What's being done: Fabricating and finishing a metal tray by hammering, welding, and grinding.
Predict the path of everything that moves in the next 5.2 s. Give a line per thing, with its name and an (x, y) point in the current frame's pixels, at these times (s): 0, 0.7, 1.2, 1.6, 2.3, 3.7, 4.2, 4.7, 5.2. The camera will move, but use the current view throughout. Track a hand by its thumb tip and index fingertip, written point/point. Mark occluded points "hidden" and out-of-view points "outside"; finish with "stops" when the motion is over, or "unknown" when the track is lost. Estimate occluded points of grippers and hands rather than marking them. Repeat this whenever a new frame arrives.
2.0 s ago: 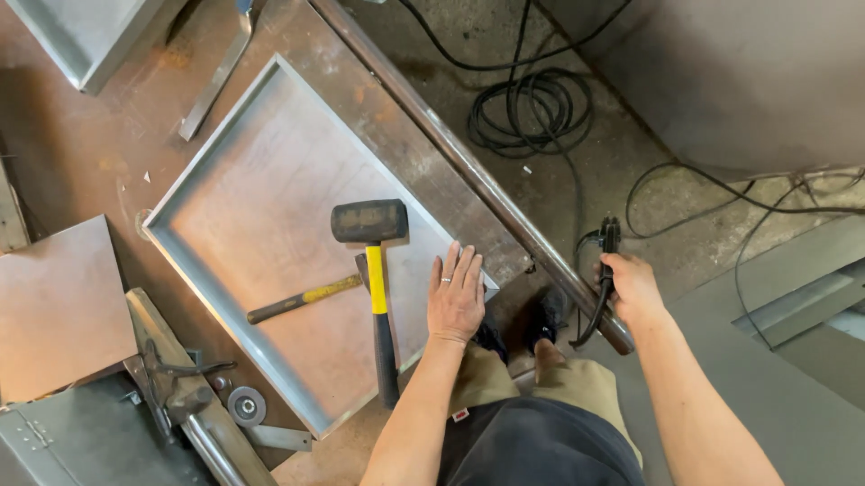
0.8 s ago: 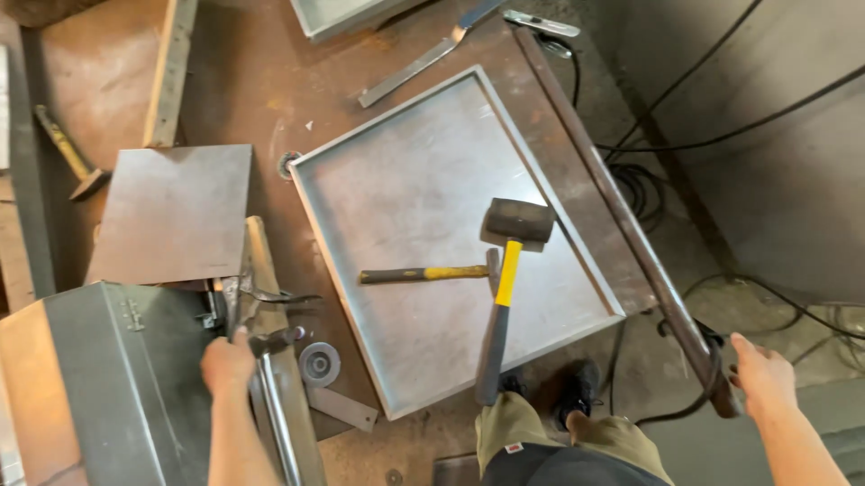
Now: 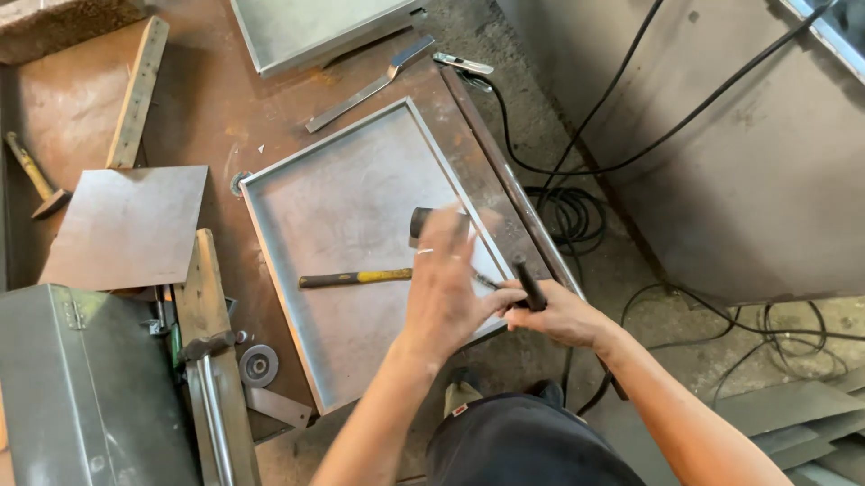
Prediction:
shallow steel tray: (376, 250) (372, 248) (369, 256) (358, 255) (355, 248) (347, 240) (355, 233) (367, 229) (367, 225)
locking pliers: (514, 283) (508, 253) (491, 268) (494, 264) (492, 255) (492, 265) (480, 261) (474, 266) (459, 257)
black welding electrode holder: (624, 319) (624, 319) (624, 319) (620, 320) (624, 321) (611, 301) stops
teal angle grinder: hidden hidden hidden hidden hidden hidden hidden outside (632, 286)
left hand: (516, 306)/(499, 254) (540, 273)/(474, 230) (500, 267)/(476, 241) (485, 255)/(476, 242) (489, 246)/(476, 236) (480, 261)/(441, 242) (473, 250)/(440, 232) stops
right hand: (504, 326)/(500, 320) (500, 295)/(495, 277) (631, 299)/(629, 292) (619, 312)/(623, 319) (622, 310)/(618, 318) unknown

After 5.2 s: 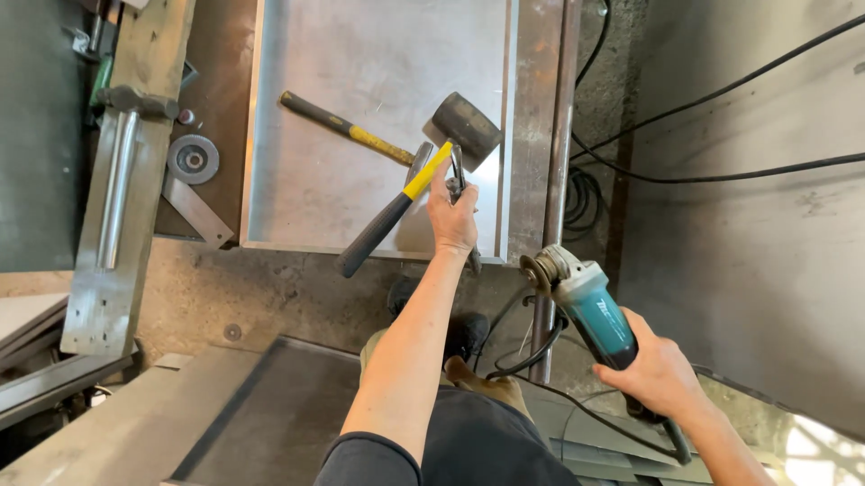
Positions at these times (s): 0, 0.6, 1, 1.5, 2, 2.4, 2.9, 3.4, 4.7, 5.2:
shallow steel tray: (383, 115) (384, 122) (383, 124) (390, 121) (392, 121) (389, 123) (390, 121) (380, 150) (473, 144) (469, 140)
locking pliers: (458, 186) (451, 185) (450, 184) (454, 181) (453, 181) (452, 182) (451, 181) (443, 248) (511, 229) (518, 225)
teal angle grinder: (597, 319) (585, 303) (585, 303) (586, 302) (583, 296) (582, 292) (606, 296) (849, 401) hidden hidden
left hand: (473, 186)/(452, 157) (459, 182)/(442, 155) (458, 182)/(443, 155) (462, 180)/(448, 155) (463, 180)/(450, 156) (461, 180)/(448, 157) (461, 181)/(447, 158) (424, 211)/(415, 191) (524, 214)/(507, 184) (531, 208)/(517, 185)
right hand: (593, 366)/(621, 308) (590, 350)/(603, 293) (589, 348)/(600, 291) (593, 349)/(603, 290) (589, 345)/(601, 288) (589, 341)/(599, 285) (596, 345)/(623, 286) (852, 447)/(834, 406) unknown

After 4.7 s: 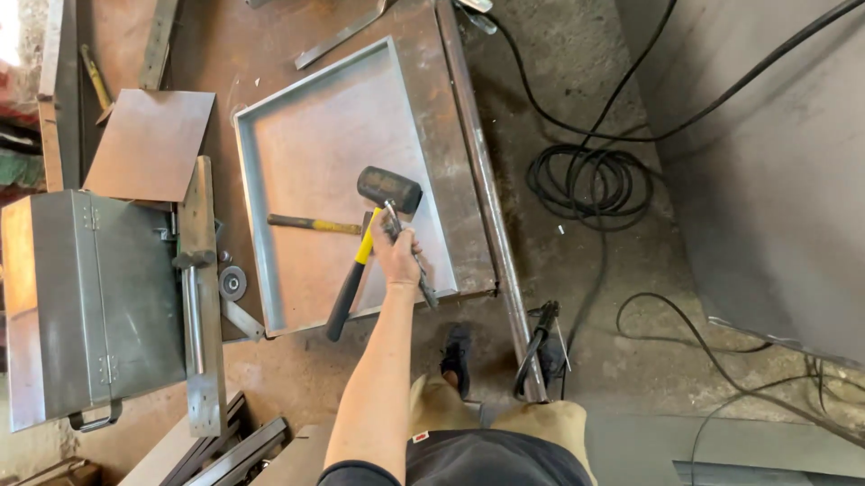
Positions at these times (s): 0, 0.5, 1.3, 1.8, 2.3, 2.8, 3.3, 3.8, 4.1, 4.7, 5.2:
shallow steel tray: (341, 192) (336, 190) (330, 190) (316, 193) (324, 195) stops
black welding electrode holder: (543, 324) (543, 324) (539, 333) (606, 372) (522, 466) (505, 464) (503, 465) (505, 465) (507, 467) (502, 465) (502, 460)

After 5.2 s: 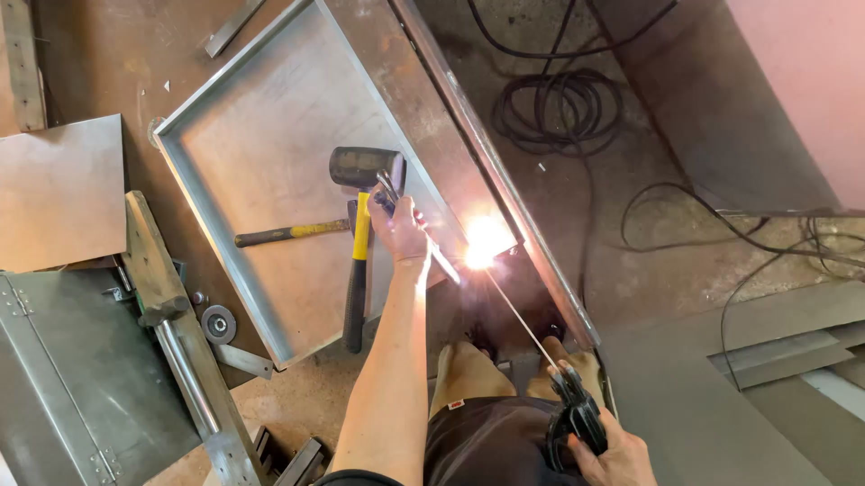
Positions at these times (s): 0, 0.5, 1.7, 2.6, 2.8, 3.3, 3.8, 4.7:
shallow steel tray: (308, 186) (308, 185) (273, 178) (319, 192) (319, 192) (315, 181) (324, 180) (336, 187)
rubber mallet with yellow and black handle: (362, 227) (362, 227) (362, 227) (393, 214) (394, 218) (404, 215) stops
small steel hammer with worn yellow and black handle: (304, 231) (304, 231) (304, 231) (345, 226) (309, 219) (529, 280) (509, 287) (479, 331)
locking pliers: (409, 220) (410, 219) (373, 215) (230, 296) stops
black welding electrode holder: (578, 406) (593, 401) (599, 246) stops
left hand: (408, 200)/(388, 185) (406, 199)/(388, 183) (404, 241)/(365, 175) (317, 244)/(304, 221) (303, 244)/(295, 251) (450, 276)/(440, 272) (471, 272)/(455, 269) (466, 285)/(448, 280)
right hand: (573, 434)/(583, 404) (580, 429)/(596, 393) (617, 274)/(632, 280) (388, 277)/(411, 267) (388, 281)/(410, 271) (502, 292)/(511, 300) (496, 298)/(506, 315) (493, 320)/(470, 326)

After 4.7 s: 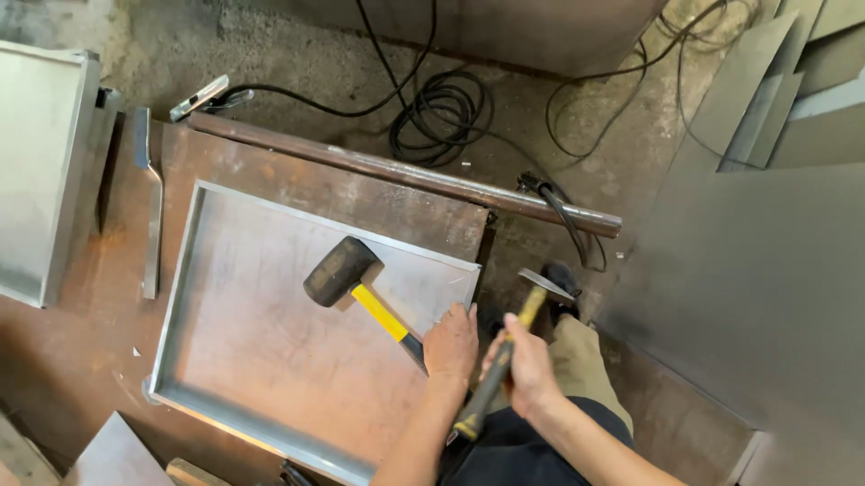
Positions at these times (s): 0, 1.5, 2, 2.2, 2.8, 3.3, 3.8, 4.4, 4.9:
shallow steel tray: (311, 337) (327, 302) (312, 318) (309, 334) (292, 343) (288, 345) (277, 328) (258, 325) (255, 345)
rubber mallet with yellow and black handle: (380, 313) (380, 313) (380, 313) (380, 313) (380, 313) (380, 313) (332, 317) outside outside
small steel hammer with worn yellow and black handle: (519, 331) (542, 264) (538, 263) (533, 260) (498, 268) (493, 272) (459, 268) (384, 349) (386, 391)
left hand: (475, 308)/(459, 317) (486, 307)/(470, 319) (482, 305)/(467, 316) (481, 305)/(467, 314) (473, 284)/(461, 294) (457, 291)/(445, 297) (376, 343)/(365, 347) outside outside
right hand: (518, 314)/(507, 337) (552, 278)/(567, 280) (547, 285)/(565, 282) (545, 282)/(563, 274) (505, 277)/(524, 278) (503, 282)/(523, 281) (472, 279)/(488, 268) (411, 354)/(404, 322) (409, 392)/(412, 363)

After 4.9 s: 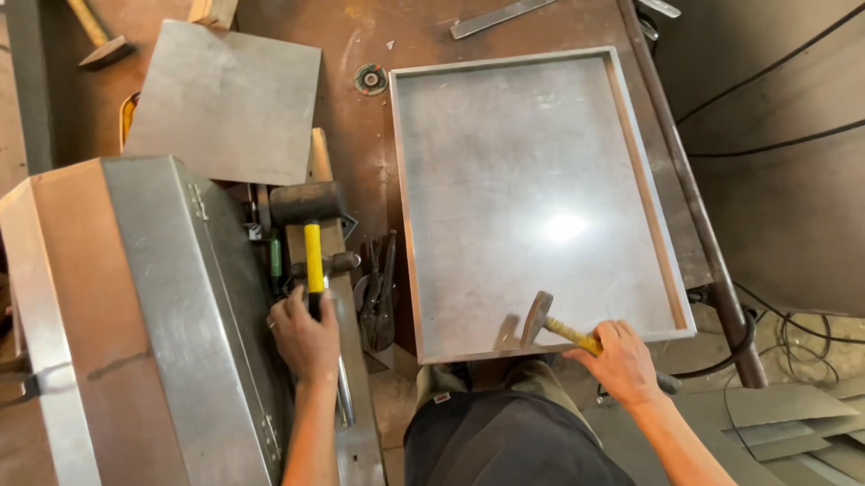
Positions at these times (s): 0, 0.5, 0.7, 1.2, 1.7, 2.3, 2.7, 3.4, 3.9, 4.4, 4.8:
shallow steel tray: (534, 205) (572, 209) (536, 212) (564, 242) (584, 202) (571, 188) (591, 190) (586, 193) (625, 165) (625, 165) (662, 189)
rubber mallet with yellow and black handle: (314, 257) (383, 262) stops
small steel hammer with worn yellow and black handle: (573, 336) (553, 324) (616, 268) (588, 326) (532, 297) (576, 301) (587, 320) (700, 368) (676, 384) (567, 352) (541, 325)
locking pliers: (378, 294) (378, 294) (378, 294) (378, 294) (378, 294) (378, 294) (378, 294) (378, 294) (378, 294) (382, 275) (399, 330)
left hand: (327, 292)/(300, 289) (492, 323)/(499, 333) (448, 299)/(453, 304) (391, 262)/(389, 282) (428, 187)/(405, 174) (491, 313)/(471, 294) (469, 291)/(462, 275) (526, 328)/(500, 308) (486, 281)/(474, 276) (428, 292)/(422, 285) (629, 324)/(632, 303)
right hand: (568, 353)/(599, 341) (554, 332)/(579, 344) (624, 277)/(628, 269) (601, 339)/(613, 331) (534, 304)/(550, 313) (575, 308)/(590, 320) (581, 328)/(600, 345) (686, 373)/(683, 376) (666, 392)/(670, 394) (571, 370)/(578, 371) (585, 372)/(589, 359)

